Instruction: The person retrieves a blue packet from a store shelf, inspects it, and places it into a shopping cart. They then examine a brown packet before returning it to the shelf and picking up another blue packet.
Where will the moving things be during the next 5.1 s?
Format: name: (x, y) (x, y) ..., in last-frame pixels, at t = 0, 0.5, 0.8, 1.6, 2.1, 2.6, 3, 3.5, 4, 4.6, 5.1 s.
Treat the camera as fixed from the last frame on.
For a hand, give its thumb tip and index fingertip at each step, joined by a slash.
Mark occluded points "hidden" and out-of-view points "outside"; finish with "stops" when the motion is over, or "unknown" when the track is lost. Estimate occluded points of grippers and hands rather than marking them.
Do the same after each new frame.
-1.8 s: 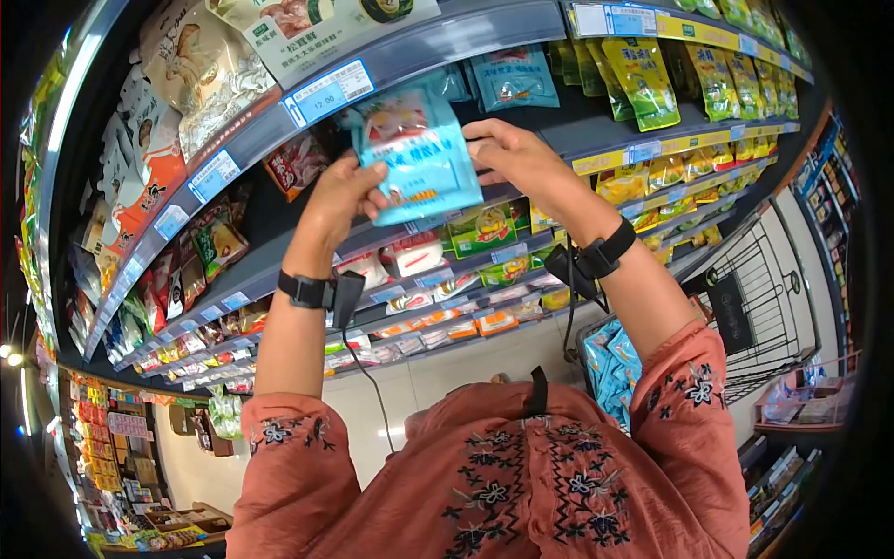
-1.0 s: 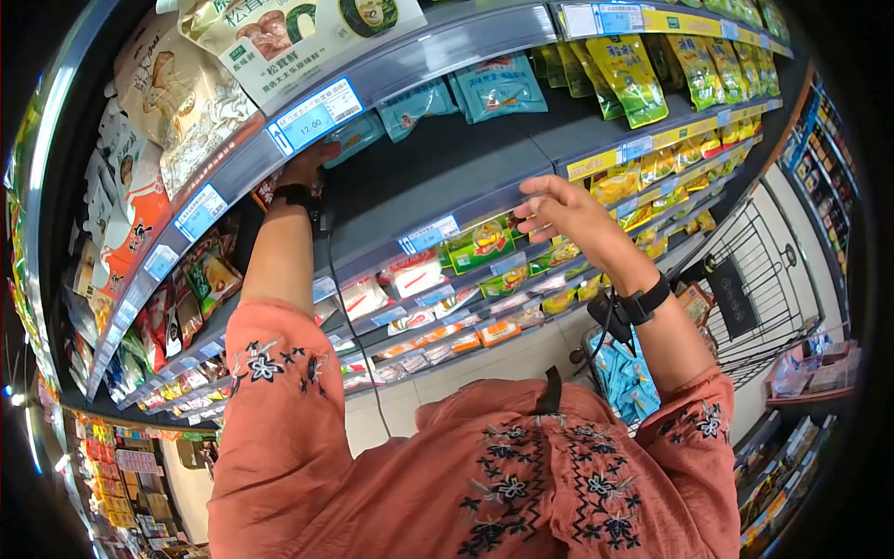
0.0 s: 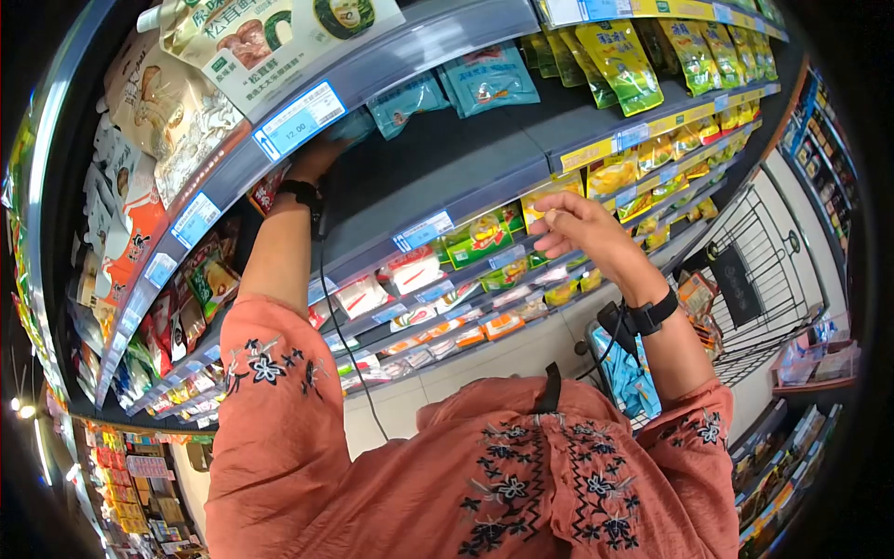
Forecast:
light blue seasoning packet: hidden hidden hidden hidden (660, 379) (660, 379) (693, 360) (690, 333) (664, 323) (686, 330) (700, 326)
left hand: (349, 136)/(337, 119) (377, 143)/(361, 136) (503, 236)/(502, 238) (611, 374)/(600, 361) (609, 381)/(597, 375) (608, 386)/(600, 382) (652, 365)/(643, 362) (684, 341)/(687, 348) (657, 308)/(672, 309) (672, 307)/(690, 310) (681, 321)/(672, 319)
right hand: (551, 214)/(539, 209) (669, 225)/(656, 218) (712, 285)/(703, 282) (670, 377)/(669, 384) (666, 380)/(662, 381) (662, 380)/(660, 384) (688, 373)/(689, 380) (663, 377)/(669, 365) (714, 358)/(714, 355) (715, 358)/(718, 369) (719, 353)/(720, 354)

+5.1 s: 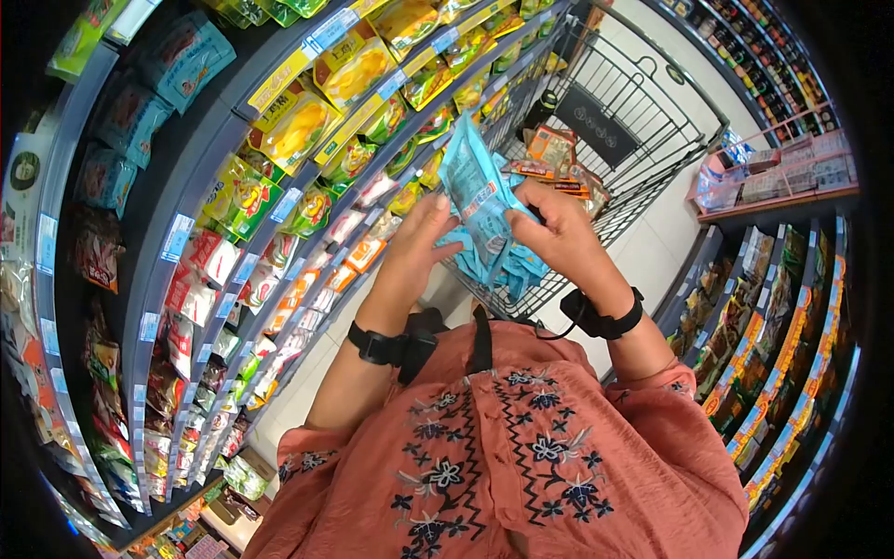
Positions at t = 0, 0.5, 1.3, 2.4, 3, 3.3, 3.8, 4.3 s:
light blue seasoning packet: (475, 193) (448, 208) (403, 227) (381, 261) (330, 261) (286, 256) (133, 261) (114, 221)
left hand: (436, 198)/(450, 195) (410, 199)/(454, 188) (359, 200)/(413, 185) (330, 230)/(381, 212) (288, 232)/(331, 214) (254, 241)/(291, 224) (108, 254)/(131, 222) (92, 238)/(102, 220)
right hand: (513, 218)/(520, 218) (456, 300)/(456, 265) (587, 215)/(569, 209) (392, 46)/(387, 73) (316, 79)/(314, 101) outside (130, 234)/(150, 231) (103, 193)/(116, 173)

